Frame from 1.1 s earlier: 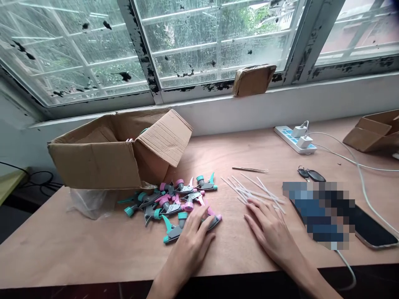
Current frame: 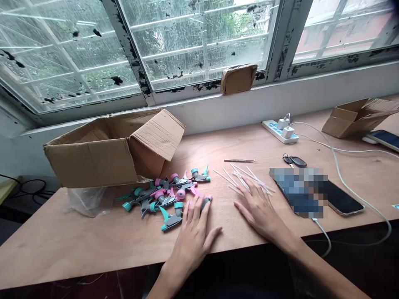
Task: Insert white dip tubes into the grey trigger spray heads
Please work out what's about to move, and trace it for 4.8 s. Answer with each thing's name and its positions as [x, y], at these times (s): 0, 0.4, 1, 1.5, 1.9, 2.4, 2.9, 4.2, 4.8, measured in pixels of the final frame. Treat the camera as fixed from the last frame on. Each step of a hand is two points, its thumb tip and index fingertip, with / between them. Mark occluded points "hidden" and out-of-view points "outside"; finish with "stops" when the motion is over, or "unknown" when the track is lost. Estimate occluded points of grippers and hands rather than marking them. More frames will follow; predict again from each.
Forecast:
pink and grey trigger spray head: [204, 202] [212, 207] [207, 208] [212, 212] [213, 221] [212, 219] [204, 219] [206, 225] [204, 231]
white dip tube: hidden hidden hidden [231, 190] [231, 195] [234, 200] [230, 202] [229, 222] [226, 221]
left hand: [219, 226]/[213, 198] [205, 219]/[209, 198] [202, 215]/[206, 198] [207, 218]/[216, 214] [206, 231]/[217, 222] [216, 228]/[215, 224] [209, 220]/[206, 220] [214, 227]/[214, 216] [213, 236]/[217, 217]
right hand: [238, 201]/[236, 184] [237, 202]/[235, 185] [236, 204]/[232, 191] [235, 207]/[227, 196] [239, 199]/[234, 198] [241, 198]/[237, 201] [237, 202]/[235, 206] [231, 223]/[228, 225] [232, 222]/[228, 223]

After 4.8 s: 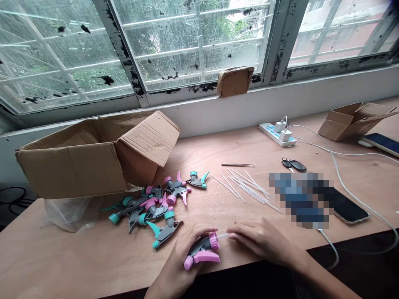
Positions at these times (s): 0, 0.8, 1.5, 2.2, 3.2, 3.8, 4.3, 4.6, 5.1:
pink and grey trigger spray head: [201, 249] [202, 249] [205, 245] [209, 224] [209, 234] [206, 228] [253, 164] [254, 160] [249, 158]
white dip tube: [226, 235] [225, 236] [228, 240] [229, 227] [227, 237] [226, 234] [268, 173] [268, 170] [268, 165]
left hand: [212, 255]/[216, 232] [213, 254]/[218, 236] [214, 252]/[216, 233] [211, 246]/[202, 212] [211, 243]/[215, 233] [207, 237]/[215, 234] [208, 244]/[216, 245] [213, 253]/[220, 254] [213, 248]/[221, 255]
right hand: [232, 237]/[227, 237] [232, 237]/[228, 238] [231, 243]/[228, 243] [234, 227]/[226, 225] [232, 240]/[232, 243] [232, 238]/[225, 237] [272, 177]/[273, 177] [262, 160]/[268, 166] [205, 188]/[205, 175]

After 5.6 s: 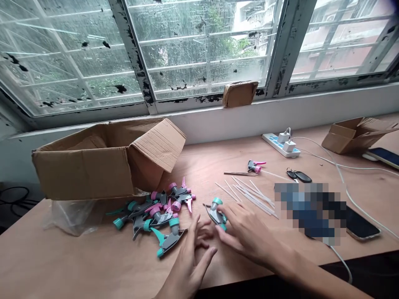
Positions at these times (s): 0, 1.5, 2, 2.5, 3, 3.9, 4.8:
teal and grey trigger spray head: [216, 213] [199, 237] [202, 241] [203, 241] [198, 239] [194, 227] [198, 229]
white dip tube: hidden [235, 192] [240, 199] [241, 213] [239, 213] [227, 236] [223, 241]
left hand: [212, 247]/[202, 214] [203, 236]/[192, 213] [207, 240]/[200, 218] [209, 243]/[208, 227] [214, 254]/[188, 213] [207, 238]/[194, 216] [206, 239]/[183, 213]
right hand: [220, 227]/[216, 219] [239, 220]/[234, 207] [245, 214]/[241, 208] [256, 225]/[246, 216] [247, 220]/[242, 224] [239, 244]/[233, 246] [232, 250]/[225, 246]

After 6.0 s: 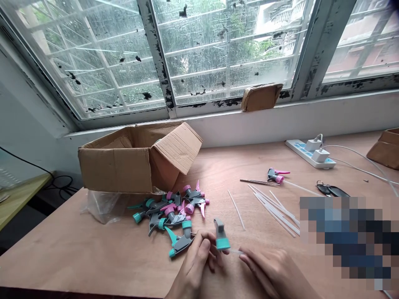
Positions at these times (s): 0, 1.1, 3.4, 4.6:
teal and grey trigger spray head: [221, 237] [233, 225] [203, 230] [207, 230]
white dip tube: [236, 252] [232, 252] hidden [236, 244]
left hand: [209, 239]/[220, 246] [224, 247]/[229, 244] [205, 228]/[212, 240] [212, 232]/[214, 244]
right hand: [247, 261]/[239, 259] [244, 256]/[229, 234] unknown

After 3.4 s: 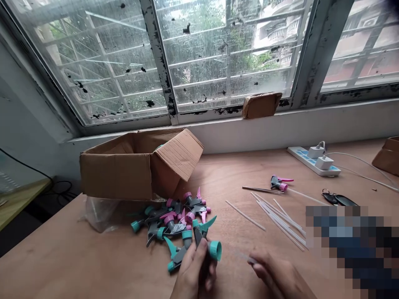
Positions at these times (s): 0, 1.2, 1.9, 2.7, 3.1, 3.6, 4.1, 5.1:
teal and grey trigger spray head: [204, 241] [209, 241] [210, 246] [211, 246] [212, 247] [213, 248] [211, 244] [205, 240]
left hand: [208, 239]/[214, 253] [214, 244]/[217, 257] [220, 248]/[221, 239] [220, 249]/[229, 251] [221, 251]/[229, 271] [222, 252]/[226, 265] [217, 243]/[222, 268] [216, 245]/[217, 255]

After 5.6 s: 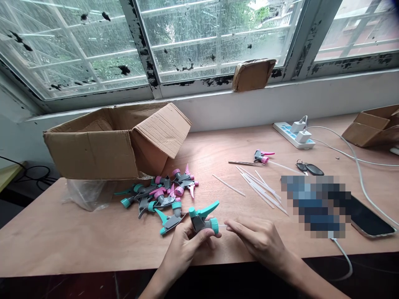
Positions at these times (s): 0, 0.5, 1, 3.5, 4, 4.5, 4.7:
teal and grey trigger spray head: [202, 221] [202, 221] [206, 226] [273, 155] stops
white dip tube: [224, 226] [224, 228] [227, 231] [290, 165] stops
teal and grey trigger spray head: [171, 221] [171, 221] [171, 221] [171, 221] [194, 225] [207, 214] [219, 215]
left hand: [214, 227]/[215, 239] [216, 228]/[220, 227] [219, 233]/[226, 237] unknown
right hand: [235, 230]/[223, 226] [236, 231]/[222, 229] [238, 233]/[225, 233] [191, 228]/[180, 221] [207, 232]/[195, 216] [226, 218]/[218, 205] [226, 221]/[219, 203]

